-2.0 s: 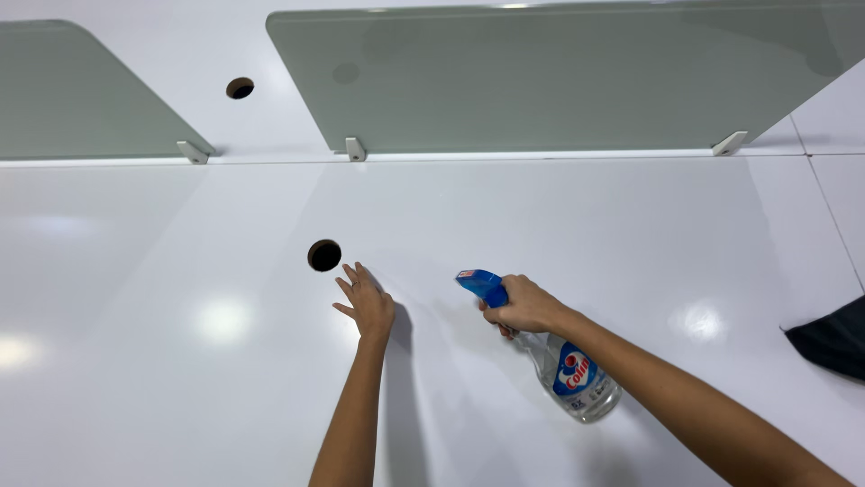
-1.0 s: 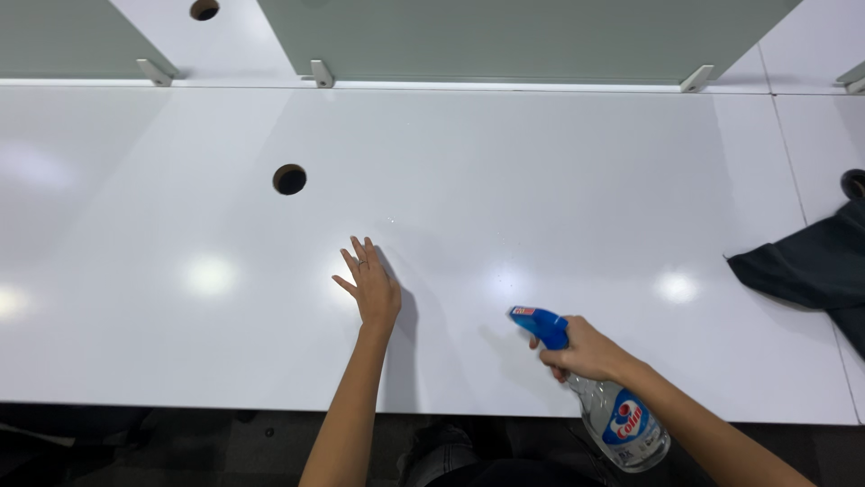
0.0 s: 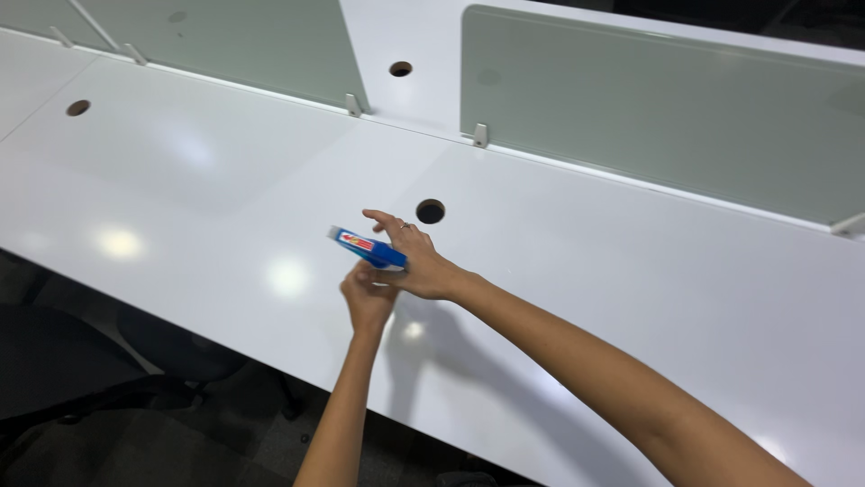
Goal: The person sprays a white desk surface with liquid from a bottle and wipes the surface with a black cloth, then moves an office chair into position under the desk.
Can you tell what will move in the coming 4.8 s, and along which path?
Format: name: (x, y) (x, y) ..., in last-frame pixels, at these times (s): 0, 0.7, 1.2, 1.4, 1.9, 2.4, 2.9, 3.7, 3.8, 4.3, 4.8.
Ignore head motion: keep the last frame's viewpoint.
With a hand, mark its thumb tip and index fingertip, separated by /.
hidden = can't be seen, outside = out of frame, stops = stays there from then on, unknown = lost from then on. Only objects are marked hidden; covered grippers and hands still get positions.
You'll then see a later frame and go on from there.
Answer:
clear spray bottle with blue trigger head: (378, 268) (312, 259) (344, 238) stops
black cloth: outside outside outside outside outside outside outside (802, 361) (803, 363) (746, 347) (671, 321)
left hand: (402, 273)/(388, 260) (343, 259)/(317, 262) (387, 278)/(323, 288) (496, 308)/(445, 285) (663, 346)/(646, 298) (695, 342)/(671, 330) (645, 286)/(647, 285) (661, 327)/(643, 324) (670, 332)/(652, 320) (641, 396)/(592, 389) (528, 271)/(517, 272)
right hand: (361, 281)/(366, 214) (399, 263)/(393, 221) (444, 263)/(448, 225) (508, 281)/(517, 245) (697, 362)/(733, 338) (712, 360)/(711, 357) (671, 327)/(667, 304) (639, 336)/(656, 300) (646, 327)/(660, 306) (792, 284)/(841, 289) (592, 258)/(611, 227)

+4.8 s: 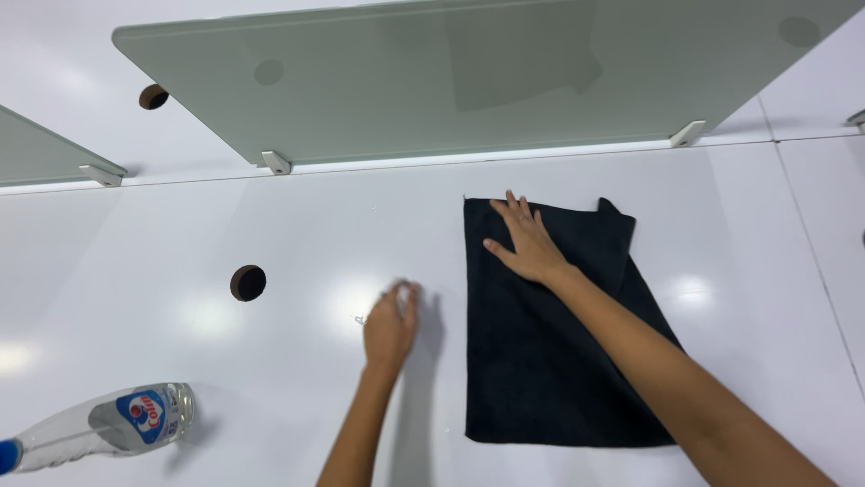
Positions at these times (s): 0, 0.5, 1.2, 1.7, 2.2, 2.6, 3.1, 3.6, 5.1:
black cloth: (561, 325) (600, 347) (563, 266) (511, 260) (597, 293) (564, 273) (492, 273) (525, 339) (516, 285)
left hand: (414, 288)/(409, 286) (376, 240)/(351, 220) (377, 235)/(351, 221) (370, 236)/(352, 221) (378, 233)/(351, 219) (386, 232)/(351, 220) (393, 240)/(356, 228) (381, 236)/(355, 228) (312, 237)/(296, 229)
right hand: (482, 243)/(494, 198) (473, 337)/(472, 298) (456, 212)/(469, 178) (407, 213)/(414, 178) (555, 199)/(576, 172) (470, 203)/(492, 173) (380, 234)/(384, 198) (406, 372)/(401, 332) (489, 198)/(509, 170)

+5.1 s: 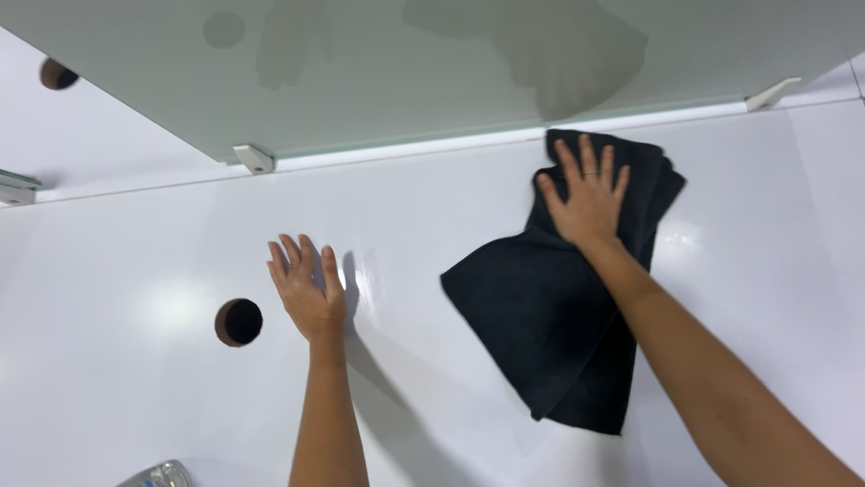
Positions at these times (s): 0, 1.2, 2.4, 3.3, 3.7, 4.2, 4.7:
black cloth: (574, 284) (508, 434) outside outside outside outside outside
left hand: (328, 250)/(306, 239) (360, 272)/(367, 257) (381, 441)/(362, 410) (428, 427)/(413, 398) (424, 427)/(411, 396) (429, 422)/(413, 392) (433, 422)/(415, 393)
right hand: (540, 181)/(562, 144) (390, 366)/(400, 320) (658, 406)/(684, 371) outside/(495, 485) outside (764, 455)/(793, 416) (543, 407)/(557, 362)

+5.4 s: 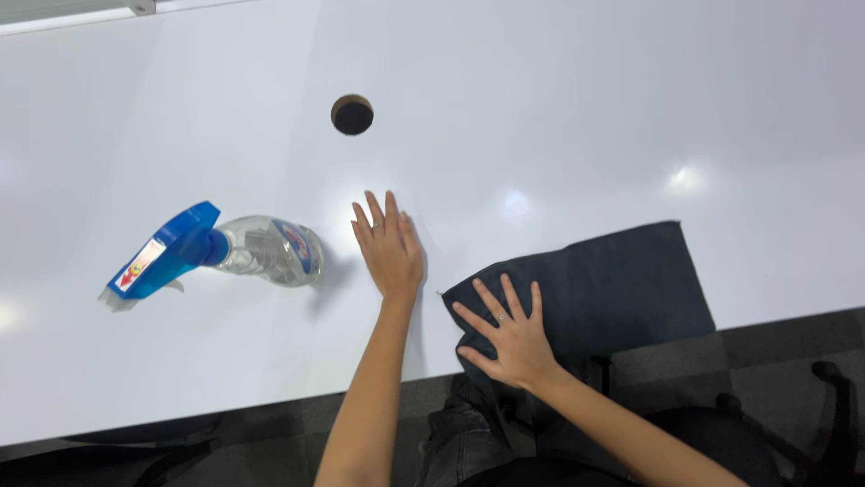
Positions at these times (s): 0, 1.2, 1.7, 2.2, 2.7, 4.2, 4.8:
black cloth: (581, 300) (506, 174) (493, 114) (498, 111) (562, 119) (554, 251) (592, 301)
left hand: (405, 216)/(390, 193) (377, 152)/(346, 133) (384, 146)/(349, 126) (366, 145)/(333, 125) (348, 134)/(314, 113) (366, 153)/(333, 134) (401, 184)/(370, 158)
right hand: (461, 352)/(457, 308) (418, 157)/(423, 111) (409, 72)/(420, 28) (436, 48)/(450, 7) (548, 24)/outside (510, 219)/(519, 179) (579, 242)/(609, 212)

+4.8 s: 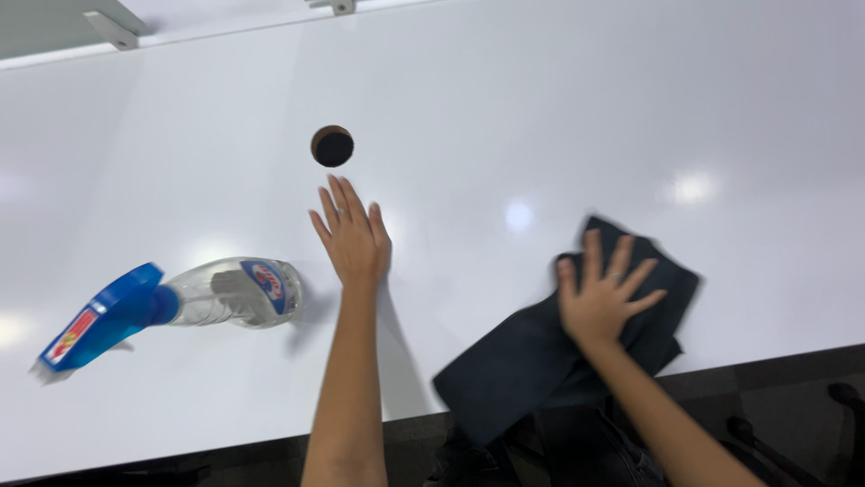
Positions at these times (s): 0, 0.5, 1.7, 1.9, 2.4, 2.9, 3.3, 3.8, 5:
clear spray bottle with blue trigger head: (193, 299) (193, 299) (193, 299) (193, 299) (193, 299) (277, 287) (388, 327) (439, 300) (420, 196)
black cloth: (574, 331) (513, 353) (800, 206) (681, 250) (703, 269) stops
left hand: (375, 206)/(342, 179) (405, 269)/(372, 237) (345, 300)/(316, 276) (308, 346)/(302, 334) (236, 358)/(133, 347) (291, 307)/(262, 279) (389, 348)/(278, 242) (344, 233)/(320, 196) (333, 255)/(271, 184)
right hand: (563, 265)/(594, 233) (414, 296)/(422, 252) (763, 220)/(778, 194) (616, 293)/(638, 259) (363, 378)/(372, 264) (288, 371)/(270, 283) (327, 362)/(312, 266) (382, 288)/(391, 246) (352, 144)/(358, 139)

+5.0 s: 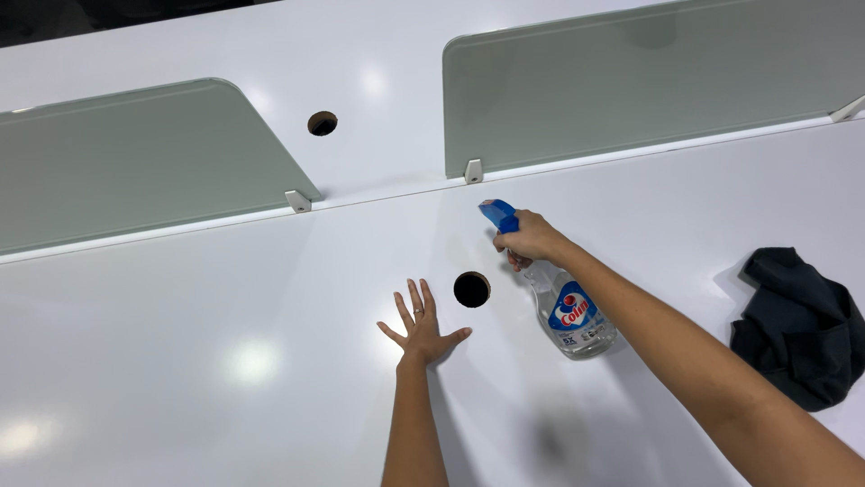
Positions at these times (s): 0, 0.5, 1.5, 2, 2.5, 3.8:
clear spray bottle with blue trigger head: (549, 284) (572, 310) outside outside (660, 442) (408, 331)
left hand: (475, 336)/(421, 281) (478, 337)/(424, 284) (460, 355)/(438, 325) (444, 358)/(434, 342) (441, 366)/(423, 350) (431, 335)/(399, 319)
right hand: (503, 248)/(505, 244) (520, 274)/(520, 267) outside/(609, 472) outside (579, 400)/(567, 383) (408, 360)/(400, 270)

